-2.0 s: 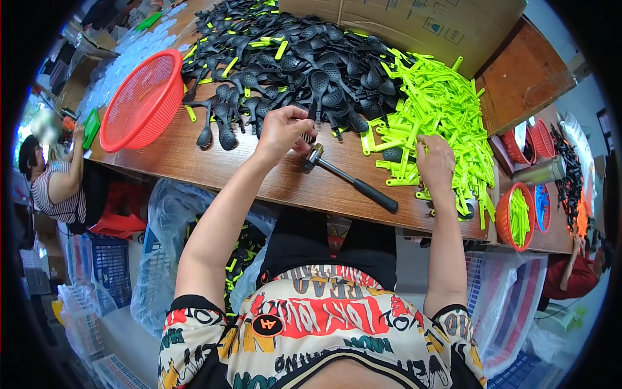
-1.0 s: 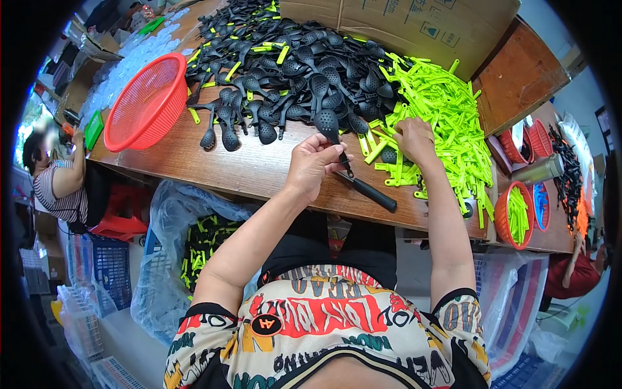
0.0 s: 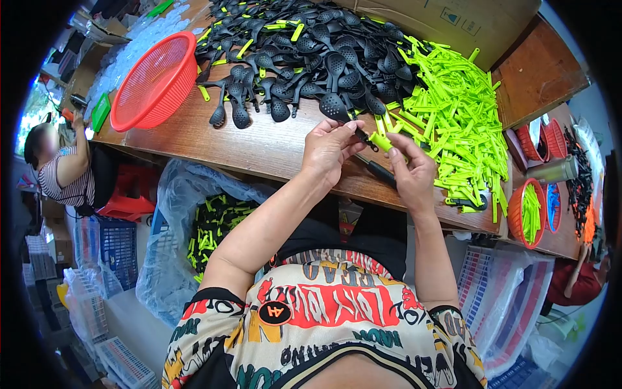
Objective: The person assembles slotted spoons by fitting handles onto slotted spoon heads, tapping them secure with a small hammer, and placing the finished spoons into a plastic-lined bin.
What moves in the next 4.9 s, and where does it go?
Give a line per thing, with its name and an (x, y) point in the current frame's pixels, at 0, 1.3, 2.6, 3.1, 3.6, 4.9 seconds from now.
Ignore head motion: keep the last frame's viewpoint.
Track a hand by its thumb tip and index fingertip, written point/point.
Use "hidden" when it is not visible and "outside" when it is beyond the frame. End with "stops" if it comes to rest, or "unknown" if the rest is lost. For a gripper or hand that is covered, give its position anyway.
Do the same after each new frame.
small hammer with black grip: (370, 165) (370, 165) hidden (358, 158) (357, 189) (364, 157)
black slotted spoon head: (340, 115) (325, 117) (326, 117) (301, 208) (302, 210) (308, 199)
lime green handle piece: (383, 143) (360, 158) (369, 156) (338, 167) (322, 173) (329, 178)
lime green handle piece: hidden (383, 126) (367, 153) (337, 165) (321, 171) (328, 176)
left hand: (352, 121)/(352, 120) (343, 135)/(346, 130) (356, 152)/(356, 123) (323, 187)/(331, 191) (315, 186)/(321, 196) (312, 202)/(317, 194)
right hand: (392, 151)/(387, 140) (382, 134)/(388, 132) (362, 154)/(363, 147) (368, 169)/(370, 148) (373, 205)/(368, 195) (376, 168)/(378, 152)

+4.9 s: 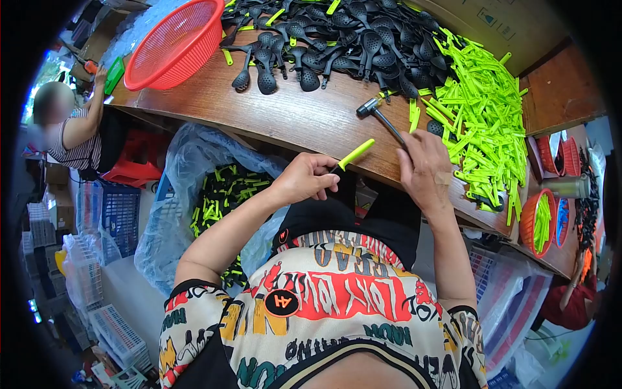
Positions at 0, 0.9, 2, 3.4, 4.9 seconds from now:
small hammer with black grip: (397, 137) (413, 133) stops
black slotted spoon head: (332, 174) (276, 186) hidden hidden hidden
lime green handle piece: (357, 155) (303, 186) hidden hidden hidden
lime green handle piece: (356, 152) (303, 184) hidden hidden hidden
black slotted spoon head: hidden hidden (351, 68) (372, 85) (347, 90)
lime green handle piece: hidden hidden hidden (415, 121) (391, 120)
left hand: (337, 177)/(341, 170) (272, 196)/(283, 180) (354, 84)/(351, 77) (398, 98)/(397, 102) (373, 105)/(377, 99)
right hand: (407, 150)/(411, 134) (404, 144)/(405, 138) (452, 124)/(457, 116) (421, 124)/(419, 132) (407, 132)/(405, 129)

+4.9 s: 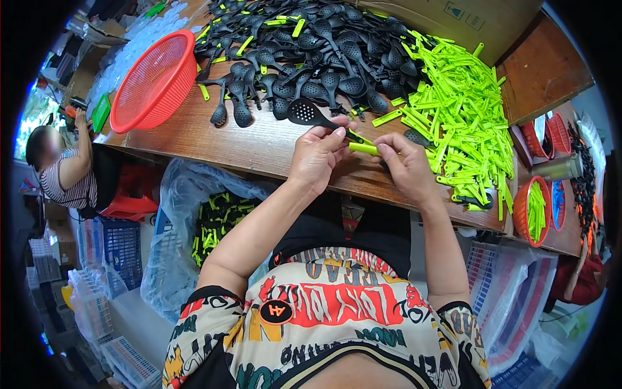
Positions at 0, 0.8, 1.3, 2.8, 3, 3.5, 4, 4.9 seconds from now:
small hammer with black grip: (380, 160) (380, 160) (380, 160) (364, 188) (361, 194) (358, 162) (383, 164) (383, 164)
black slotted spoon head: (315, 117) (309, 119) (313, 160) (295, 215) (292, 216) (314, 203) (283, 223) hidden
lime green handle piece: (362, 140) (369, 152) (366, 162) (322, 171) (318, 178) (340, 183) (308, 218) hidden
lime green handle piece: (366, 149) (368, 150) (365, 160) (321, 169) (316, 176) (339, 181) (308, 216) hidden
left hand: (341, 128)/(346, 121) (354, 141)/(349, 119) (328, 137)/(344, 135) (310, 193)/(318, 193) (307, 195)/(315, 196) (318, 207)/(324, 197) (282, 233)/(286, 220) (345, 102)/(336, 103)
right hand: (378, 150)/(376, 148) (380, 146)/(387, 140) (372, 162)/(371, 149) (387, 207)/(385, 192) (383, 205)/(379, 195) (365, 182)/(364, 161) (331, 210)/(326, 197) (423, 126)/(425, 125)

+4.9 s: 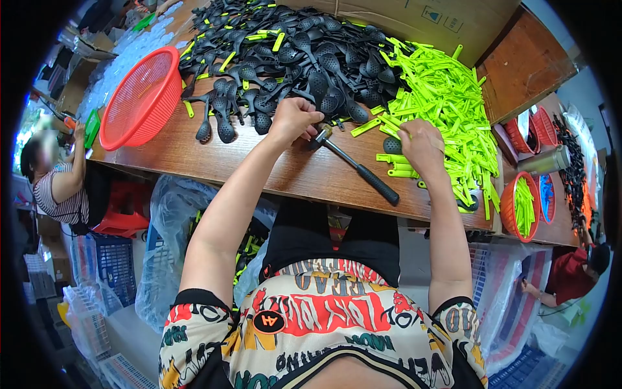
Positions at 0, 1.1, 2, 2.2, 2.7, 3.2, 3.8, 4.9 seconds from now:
black slotted spoon head: (309, 105) (313, 130) (322, 135) (320, 135) (340, 127) (358, 121) (341, 129) (316, 132)
lime green handle piece: hidden hidden (381, 154) (381, 155) (381, 152) (384, 154) (379, 154) (363, 162)
left hand: (323, 114)/(315, 116) (339, 145)/(342, 139) (343, 148)/(345, 150) (343, 148)/(344, 149) (363, 146)/(364, 148) (375, 139)/(376, 142) (359, 137)/(361, 145) (342, 142)/(343, 148)
right hand: (401, 132)/(404, 131) (400, 155)/(403, 154) (391, 159)/(395, 156) (389, 163)/(393, 156) (389, 160)/(394, 155) (390, 158)/(392, 154) (385, 153)/(388, 142) (359, 159)/(361, 160)

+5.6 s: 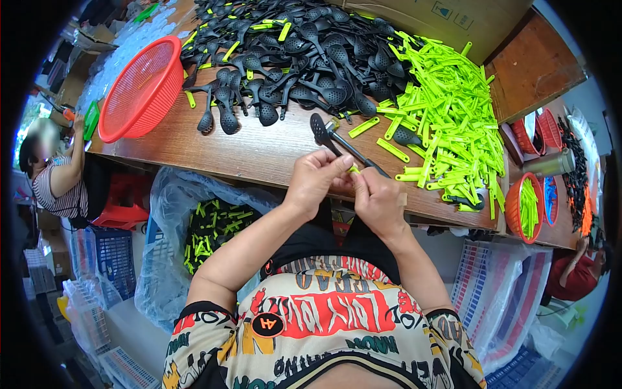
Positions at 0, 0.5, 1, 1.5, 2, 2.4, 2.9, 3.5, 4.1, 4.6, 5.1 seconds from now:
small hammer with black grip: (365, 161) (365, 161) (365, 161) (365, 161) (365, 161) (365, 161) (359, 158) (336, 207) (343, 190) (351, 164) (352, 161)
black slotted spoon head: (325, 138) (301, 135) (307, 136) (301, 131) (299, 134) (297, 149) (285, 217) (288, 212) (272, 220) (277, 203) (305, 201)
lime green handle piece: (358, 171) (352, 160) (345, 166) (346, 160) (349, 167) (345, 179) (303, 175) (306, 164) (295, 180) (296, 178) (320, 200)
lime green handle piece: (393, 150) (386, 140) (347, 166) (344, 159) (347, 166) (342, 177) (301, 174) (302, 164) (292, 181) (293, 178) (317, 200)
left hand: (349, 157)/(350, 161) (328, 146)/(334, 141) (331, 152)/(338, 143) (328, 149)/(334, 139) (335, 161)/(331, 139) (317, 170)/(320, 142) (294, 197)/(302, 200) (296, 189)/(301, 196) (286, 198)/(288, 204) (283, 201)/(284, 204) (298, 203)/(303, 193)
right hand: (355, 174)/(362, 183) (391, 147)/(394, 142) (355, 167)/(359, 169) (352, 165)/(356, 166) (343, 166)/(351, 158) (340, 180)/(341, 172) (366, 172)/(371, 160) (350, 220)/(345, 206) (355, 207)/(353, 191) (357, 179)/(358, 164) (318, 204)/(321, 199)

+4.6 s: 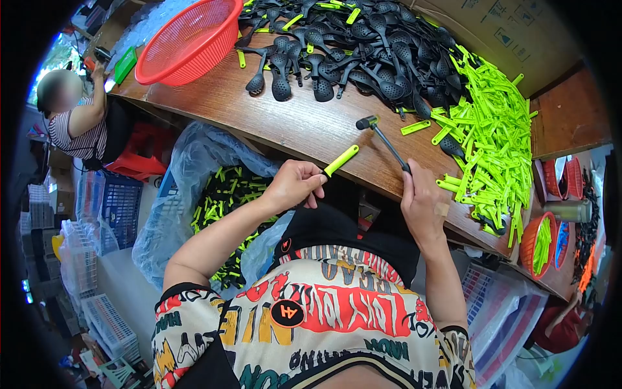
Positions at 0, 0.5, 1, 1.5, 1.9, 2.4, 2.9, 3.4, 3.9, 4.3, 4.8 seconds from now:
black slotted spoon head: (317, 181) (352, 184) (257, 194) hidden hidden hidden hidden hidden hidden hidden hidden
lime green handle piece: (342, 160) (367, 187) (284, 195) hidden hidden hidden hidden hidden hidden hidden hidden
lime green handle piece: (341, 159) (366, 185) (285, 193) hidden hidden hidden hidden hidden hidden hidden hidden
black slotted spoon head: hidden hidden hidden hidden hidden hidden hidden (429, 86) (410, 98) (413, 106) (414, 110)
lime green handle piece: hidden hidden hidden hidden hidden hidden hidden hidden (475, 117) (449, 160) (447, 162)
left hand: (324, 180)/(323, 184) (343, 185)/(353, 176) (264, 200)/(266, 193) (374, 89)/(385, 82) (375, 88)/(380, 88) (403, 109)/(410, 109) (386, 63)/(383, 50) (427, 97)/(423, 88) (415, 107)/(419, 103) (421, 113)/(420, 114) (427, 125)/(427, 119)
right hand: (404, 175)/(409, 161) (365, 191)/(368, 186) (391, 174)/(395, 171) (435, 123)/(428, 117) (472, 146)/(478, 129) (455, 157)/(474, 129) (473, 199)/(506, 185) (471, 142)/(489, 131) (466, 123)/(470, 118) (440, 167)/(447, 142) (443, 156)/(445, 150)

